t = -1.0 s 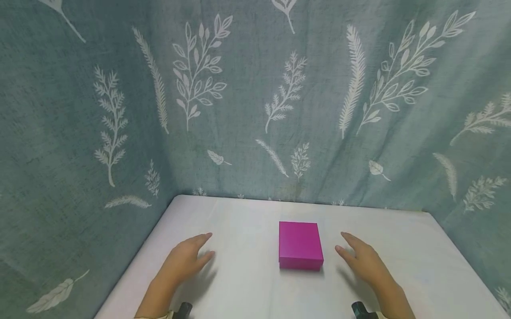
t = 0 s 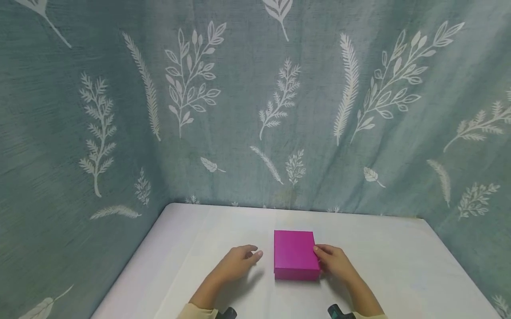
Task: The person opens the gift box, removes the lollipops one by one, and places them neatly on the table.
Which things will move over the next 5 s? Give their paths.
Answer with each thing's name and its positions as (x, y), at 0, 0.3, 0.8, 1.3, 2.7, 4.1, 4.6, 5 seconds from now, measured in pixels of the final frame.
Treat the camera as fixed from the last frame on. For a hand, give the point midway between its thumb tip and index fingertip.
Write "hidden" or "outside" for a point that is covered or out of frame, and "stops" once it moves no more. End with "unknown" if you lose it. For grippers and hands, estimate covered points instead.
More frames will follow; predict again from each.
magenta gift box lid: (295, 251) (295, 251) (294, 250) (295, 251) (292, 242) (292, 236) (288, 238) (277, 240)
left hand: (253, 250) (260, 249) (268, 251) (268, 253) (265, 243) (256, 228) (257, 232) (247, 234)
right hand: (307, 246) (307, 246) (305, 246) (306, 246) (304, 240) (302, 238) (302, 232) (291, 237)

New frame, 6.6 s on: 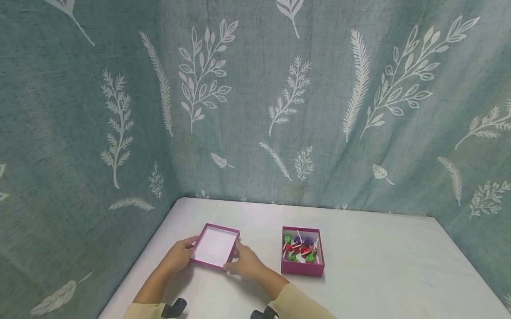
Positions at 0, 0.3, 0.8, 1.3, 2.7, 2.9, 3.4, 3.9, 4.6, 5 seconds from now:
magenta gift box base: (302, 252) (302, 252) (302, 252) (302, 252) (302, 252) (302, 250) (294, 246) (288, 244) (288, 251) (289, 253)
left hand: (190, 241) (189, 242) (190, 243) (193, 233) (274, 255) (275, 256) (271, 247) (267, 245) (272, 253) (271, 252)
right hand: (224, 250) (224, 250) (226, 250) (231, 245) (311, 229) (310, 230) (299, 232) (294, 227) (269, 234) (268, 242)

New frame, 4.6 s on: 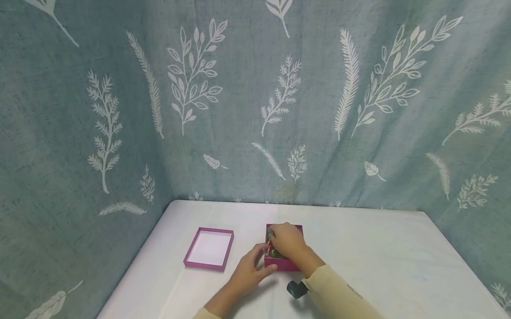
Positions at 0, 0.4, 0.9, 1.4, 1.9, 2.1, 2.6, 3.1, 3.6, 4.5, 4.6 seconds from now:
green lollipop: (271, 236) (270, 239) (270, 242) (268, 240) (278, 231) (289, 227) (315, 231) (325, 244) (315, 249) (325, 237) (324, 237)
right hand: (264, 235) (263, 243) (264, 242) (264, 237) (269, 226) (279, 221) (300, 224) (310, 236) (302, 241) (313, 234) (313, 232)

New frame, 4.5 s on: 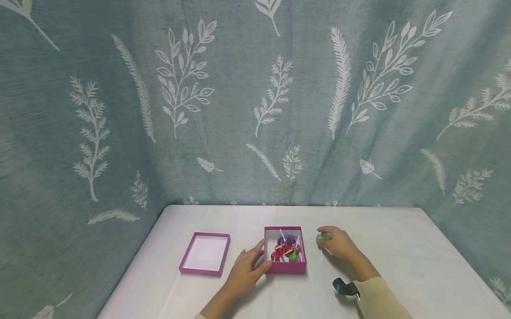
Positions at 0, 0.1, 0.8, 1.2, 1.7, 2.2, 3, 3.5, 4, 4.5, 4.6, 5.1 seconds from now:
right hand: (310, 234) (310, 233) (289, 245) (284, 252) (282, 252) (285, 256) (288, 247) (286, 241) (288, 246) (287, 252) (288, 253) (284, 254)

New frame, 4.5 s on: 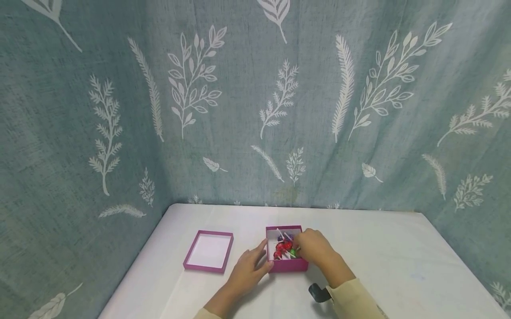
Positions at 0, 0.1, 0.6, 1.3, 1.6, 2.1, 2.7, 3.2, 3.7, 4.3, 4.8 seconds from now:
green lollipop: (294, 253) (294, 252) (292, 253) (298, 243) (302, 236) (315, 238) (332, 237) (336, 240) stops
right hand: (290, 251) (290, 252) (286, 253) (287, 244) (291, 235) (305, 235) (323, 233) (326, 236) (326, 236) (302, 225) (274, 238)

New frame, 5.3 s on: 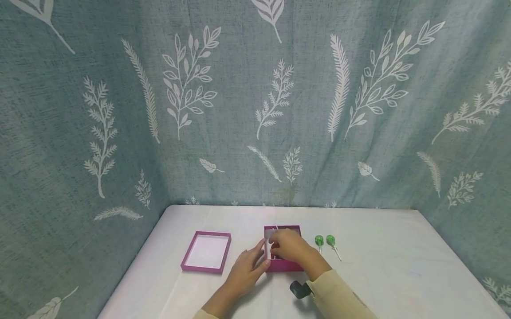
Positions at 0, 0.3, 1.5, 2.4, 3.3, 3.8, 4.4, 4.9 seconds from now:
red lollipop: hidden hidden (278, 244) (299, 226) (328, 230) (342, 234) (345, 236) (344, 239)
right hand: (263, 247) (263, 248) (267, 238) (287, 223) (317, 228) (330, 230) (335, 232) (336, 233)

